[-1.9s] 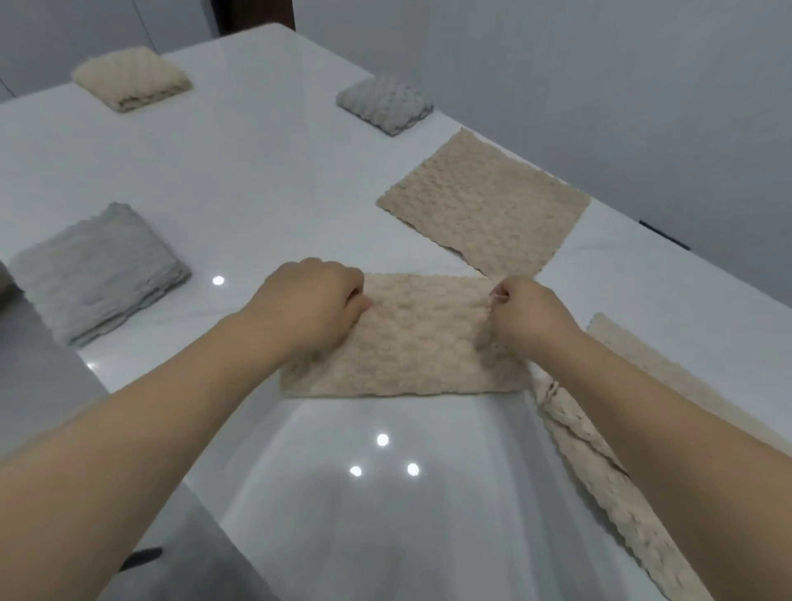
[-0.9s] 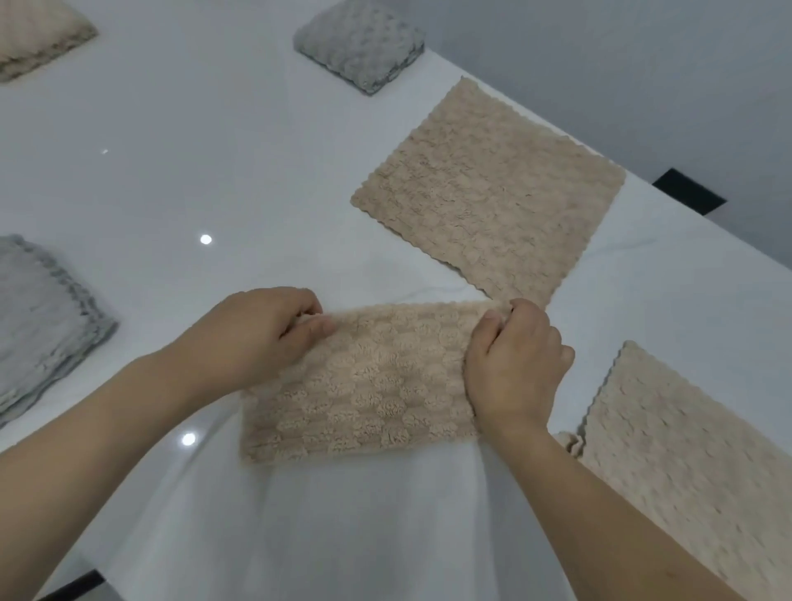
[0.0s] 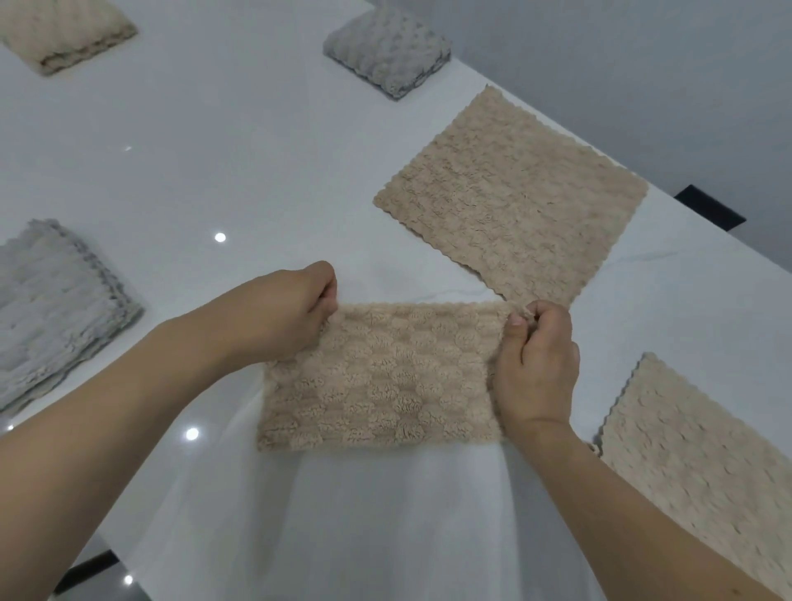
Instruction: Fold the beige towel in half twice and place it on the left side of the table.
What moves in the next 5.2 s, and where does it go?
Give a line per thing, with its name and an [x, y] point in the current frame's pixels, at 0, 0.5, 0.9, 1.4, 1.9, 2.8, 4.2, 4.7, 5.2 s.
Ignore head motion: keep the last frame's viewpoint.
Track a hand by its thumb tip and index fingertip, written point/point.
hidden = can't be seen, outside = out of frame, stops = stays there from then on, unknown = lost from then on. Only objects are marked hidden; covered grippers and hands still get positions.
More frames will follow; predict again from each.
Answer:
beige textured towel: [396, 374] [395, 373] [404, 370] [395, 370] [395, 399] [473, 386] [475, 378] [462, 381] [458, 389]
left hand: [329, 297]/[321, 307] [337, 304]/[327, 311] [414, 338]/[415, 308] [311, 316]/[314, 303] [293, 360]/[317, 362] [489, 326]/[462, 331] [441, 335]/[440, 322] [435, 358]/[440, 328] [422, 353]/[378, 387]
right hand: [522, 317]/[520, 319] [526, 322]/[519, 301] [530, 331]/[522, 296] [526, 327]/[511, 300] [406, 403]/[436, 339] [556, 399]/[522, 378] [506, 308]/[529, 358] [488, 316]/[497, 328] [485, 319]/[490, 328]

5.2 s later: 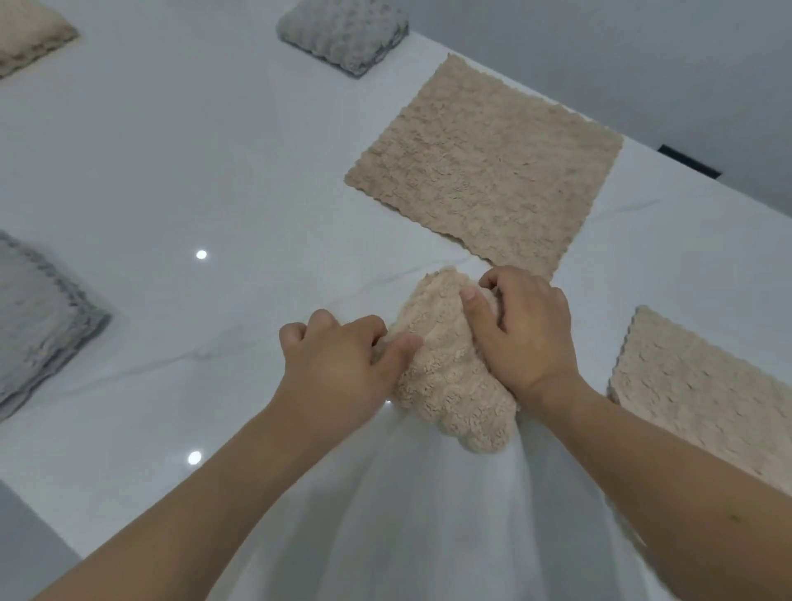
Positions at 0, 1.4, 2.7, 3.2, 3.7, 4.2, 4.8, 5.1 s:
beige textured towel: [453, 359] [452, 348] [457, 359] [461, 363] [464, 367] [472, 510] outside outside
left hand: [411, 325]/[369, 366] [460, 439]/[436, 389] [489, 482]/[446, 380] [453, 259]/[436, 305] [447, 283]/[419, 306] [439, 425]/[411, 454] outside outside
right hand: [473, 284]/[479, 295] [503, 294]/[508, 299] [499, 296]/[507, 303] [509, 296]/[501, 293] [501, 294]/[503, 320] [486, 431]/[501, 422] outside/[531, 583] outside

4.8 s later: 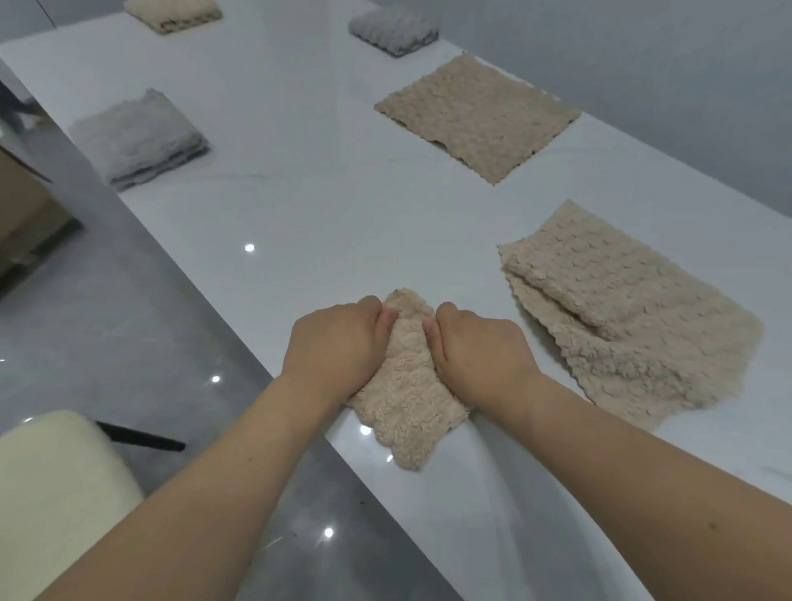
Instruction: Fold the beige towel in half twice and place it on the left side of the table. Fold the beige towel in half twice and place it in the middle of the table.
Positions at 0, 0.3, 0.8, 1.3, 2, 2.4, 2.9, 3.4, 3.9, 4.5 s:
beige textured towel: [408, 378] [400, 404] [405, 416] [486, 273] stops
beige textured towel: [625, 316] [625, 316] [625, 316] [625, 316] [575, 355] [571, 355] [561, 212] [539, 242] [559, 233] [532, 258]
left hand: [390, 302]/[367, 328] [386, 323]/[364, 351] [383, 325]/[354, 347] [497, 227]/[468, 220] [539, 221]/[530, 225] [543, 222]/[537, 233] [596, 76]/[568, 114] [632, 266]/[604, 281] [603, 186]/[576, 205] [534, 180]/[506, 187]
right hand: [427, 315]/[445, 324] [428, 343]/[450, 364] [428, 332]/[448, 334] [626, 222]/[619, 210] [593, 227]/[598, 227] [606, 217]/[593, 190] [662, 89]/[659, 79] [692, 234]/[687, 236] [667, 171]/[674, 176] [619, 165]/[618, 166]

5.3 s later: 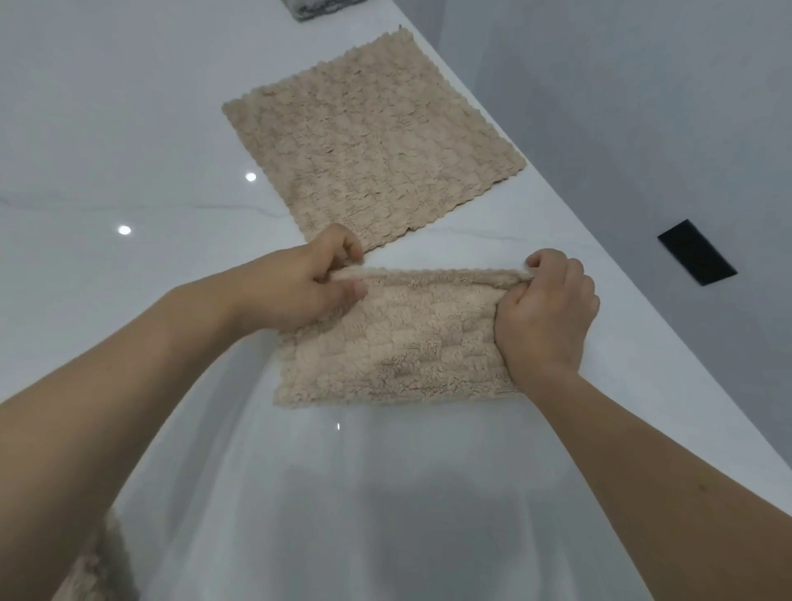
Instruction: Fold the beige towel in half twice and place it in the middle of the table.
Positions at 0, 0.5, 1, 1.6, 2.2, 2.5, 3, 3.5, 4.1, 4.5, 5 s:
beige textured towel: [408, 337] [410, 338] [406, 332] [422, 334] [419, 345] [417, 353] [423, 358] [413, 339] [440, 333] [422, 333] [426, 328]
left hand: [366, 279]/[358, 265] [354, 291]/[340, 293] [317, 263]/[322, 264] [411, 279]/[400, 262] [423, 276]/[408, 271] [433, 291]/[408, 300] [427, 311]/[412, 317] [422, 272]/[411, 274] [410, 316]/[425, 283] [436, 345]/[424, 278] [433, 343]/[409, 273]
right hand: [533, 288]/[532, 268] [539, 294]/[530, 279] [530, 272]/[528, 280] [532, 267]/[524, 276] [525, 239]/[546, 288] [533, 237]/[550, 277] [539, 246]/[527, 228] [472, 273]/[480, 239] [487, 303]/[489, 256] stops

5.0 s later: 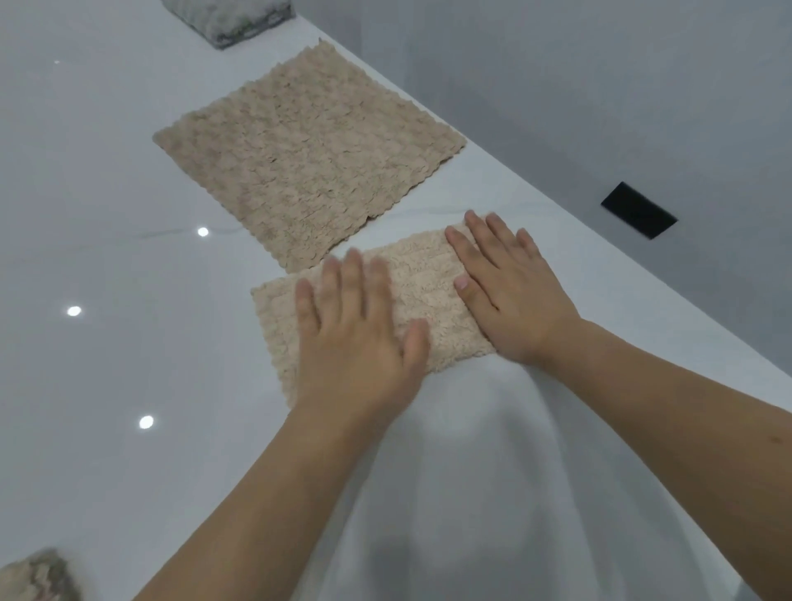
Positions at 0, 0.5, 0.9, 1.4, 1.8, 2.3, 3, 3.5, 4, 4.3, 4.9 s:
beige textured towel: [406, 310] [391, 310] [425, 378] [471, 332] [467, 313] [471, 315] [467, 312] [464, 318] [448, 312] [449, 311] [436, 314]
left hand: [416, 319]/[377, 257] [337, 387]/[329, 323] [319, 483]/[349, 462] [502, 278]/[495, 269] [455, 251]/[457, 236] [450, 255]/[448, 242] [448, 287]/[434, 250] [437, 313]/[413, 304] [407, 295]/[398, 266] [410, 294]/[411, 269] [493, 404]/[445, 370]
right hand: [463, 274]/[455, 228] [462, 275]/[466, 235] [514, 294]/[510, 282] [580, 269]/[544, 288] [545, 279]/[548, 293] [536, 234]/[533, 267] [496, 243]/[505, 265] [472, 248]/[499, 268] [476, 255]/[489, 272] [475, 255]/[489, 271] [480, 253]/[493, 277]

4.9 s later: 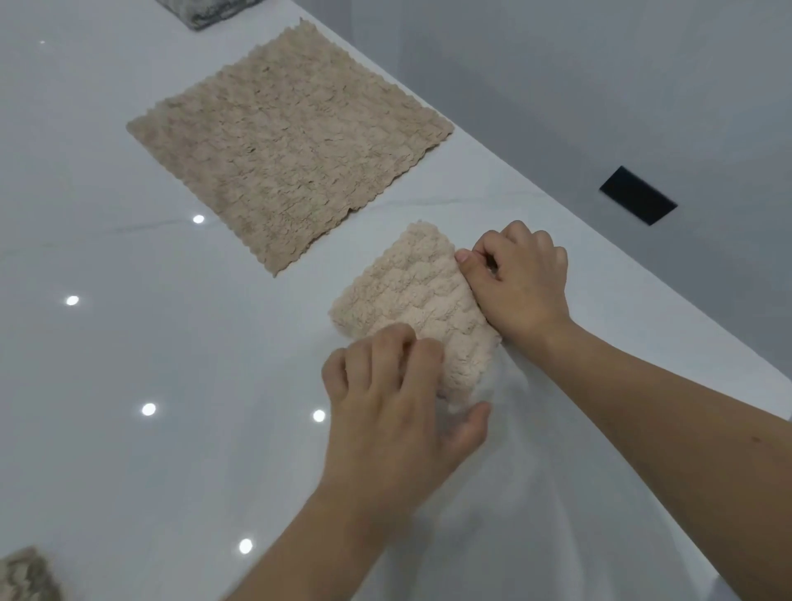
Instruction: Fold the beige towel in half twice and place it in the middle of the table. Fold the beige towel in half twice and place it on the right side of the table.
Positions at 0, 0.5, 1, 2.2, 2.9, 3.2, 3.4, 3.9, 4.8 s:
beige textured towel: [418, 310] [416, 296] [418, 300] [428, 314] [494, 525] [516, 593] outside outside [532, 540]
left hand: [473, 402]/[425, 368] [428, 368]/[420, 355] [442, 418]/[417, 374] [372, 277]/[359, 288] [451, 523]/[434, 519] outside outside outside [295, 245]/[284, 229]
right hand: [464, 246]/[478, 271] [467, 245]/[479, 269] [467, 245]/[480, 270] [468, 257]/[482, 285] [538, 481]/[569, 497] [555, 535]/[604, 560] [569, 565]/[620, 586] [593, 544]/[609, 555] [425, 216]/[421, 165]

